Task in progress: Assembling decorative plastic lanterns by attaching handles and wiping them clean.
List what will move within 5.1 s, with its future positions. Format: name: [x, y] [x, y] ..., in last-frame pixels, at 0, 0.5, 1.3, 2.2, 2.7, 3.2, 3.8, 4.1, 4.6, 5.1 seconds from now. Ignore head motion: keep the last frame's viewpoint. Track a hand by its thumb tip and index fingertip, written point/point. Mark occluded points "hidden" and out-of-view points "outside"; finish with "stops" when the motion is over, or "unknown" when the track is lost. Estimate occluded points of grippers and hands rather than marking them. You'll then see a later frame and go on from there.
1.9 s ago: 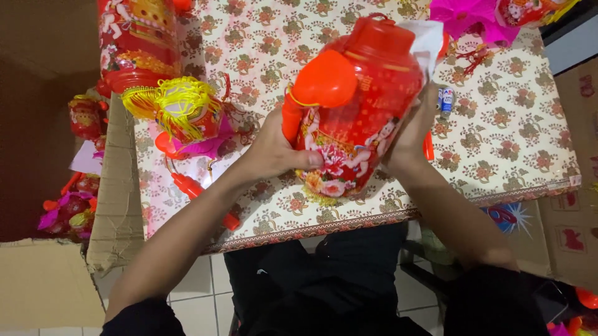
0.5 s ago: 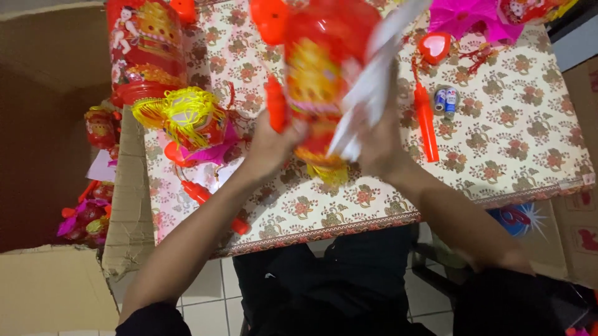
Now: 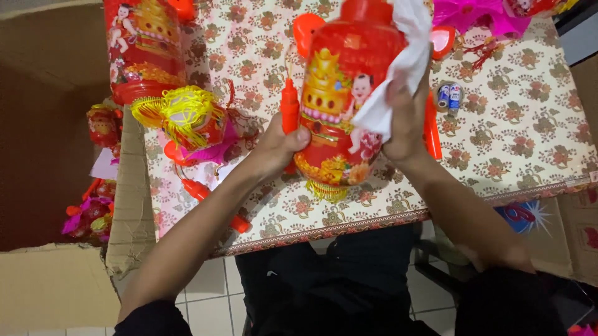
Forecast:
large red lantern with handle: [348, 93] [349, 93] [358, 103] [338, 97] [364, 96] [313, 63] [365, 97] [356, 85] [320, 60] [362, 112]
white wiping cloth: [397, 70] [408, 64] [422, 52] [347, 93] [445, 51] [310, 159] [441, 52] [393, 80] [328, 122] [453, 43]
left hand: [318, 129]/[336, 115] [320, 135]/[327, 119] [313, 124]/[324, 107] [305, 135]/[322, 96] [320, 125]/[313, 71] [286, 115]/[296, 100] [322, 141]/[330, 85] [322, 129]/[314, 80] [301, 121]/[302, 102] [308, 157]/[341, 109]
right hand: [390, 86]/[397, 35] [398, 86]/[404, 56] [431, 58]/[418, 39] [356, 146]/[346, 89] [447, 69]/[440, 57] [312, 179]/[296, 155] [435, 71]/[403, 52] [393, 75]/[405, 38] [311, 151]/[319, 118] [444, 66]/[395, 42]

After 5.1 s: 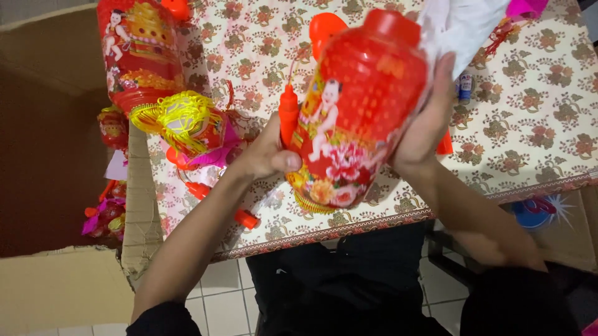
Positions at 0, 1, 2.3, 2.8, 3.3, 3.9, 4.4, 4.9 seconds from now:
large red lantern with handle: [360, 112] [335, 98] [345, 113] [345, 83] [319, 96] [255, 70] [271, 115] [286, 68]
white wiping cloth: [458, 33] [357, 88] [451, 66] [383, 83] [330, 130] [355, 64] [388, 75] [428, 88]
left hand: [304, 163]/[339, 108] [284, 161]/[323, 99] [289, 144]/[321, 92] [314, 147]/[316, 96] [272, 143]/[295, 88] [270, 126]/[263, 84] [253, 159]/[220, 58] [241, 102]/[226, 80]
right hand: [448, 60]/[394, 34] [332, 158]/[334, 105] [385, 139]/[408, 106] [383, 83]/[377, 74] [388, 89]/[338, 103] [350, 70]/[342, 27] [309, 151]/[315, 73] [328, 133]/[361, 21]

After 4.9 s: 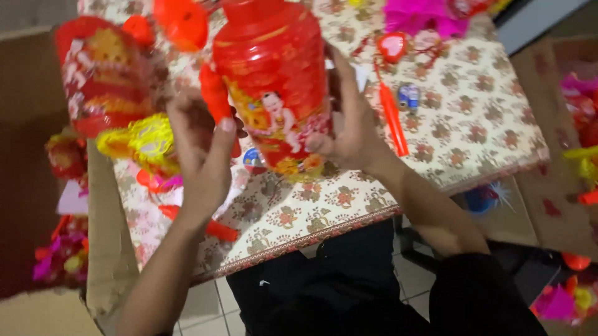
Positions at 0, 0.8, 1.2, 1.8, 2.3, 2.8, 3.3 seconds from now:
large red lantern with handle: [276, 86] outside outside outside outside stops
small lantern with pink top: [448, 9] [448, 9] [448, 9] [448, 9] [560, 50] [490, 25] [382, 77]
left hand: [225, 117]/[208, 98] outside outside unknown
right hand: [307, 140]/[326, 43] outside unknown

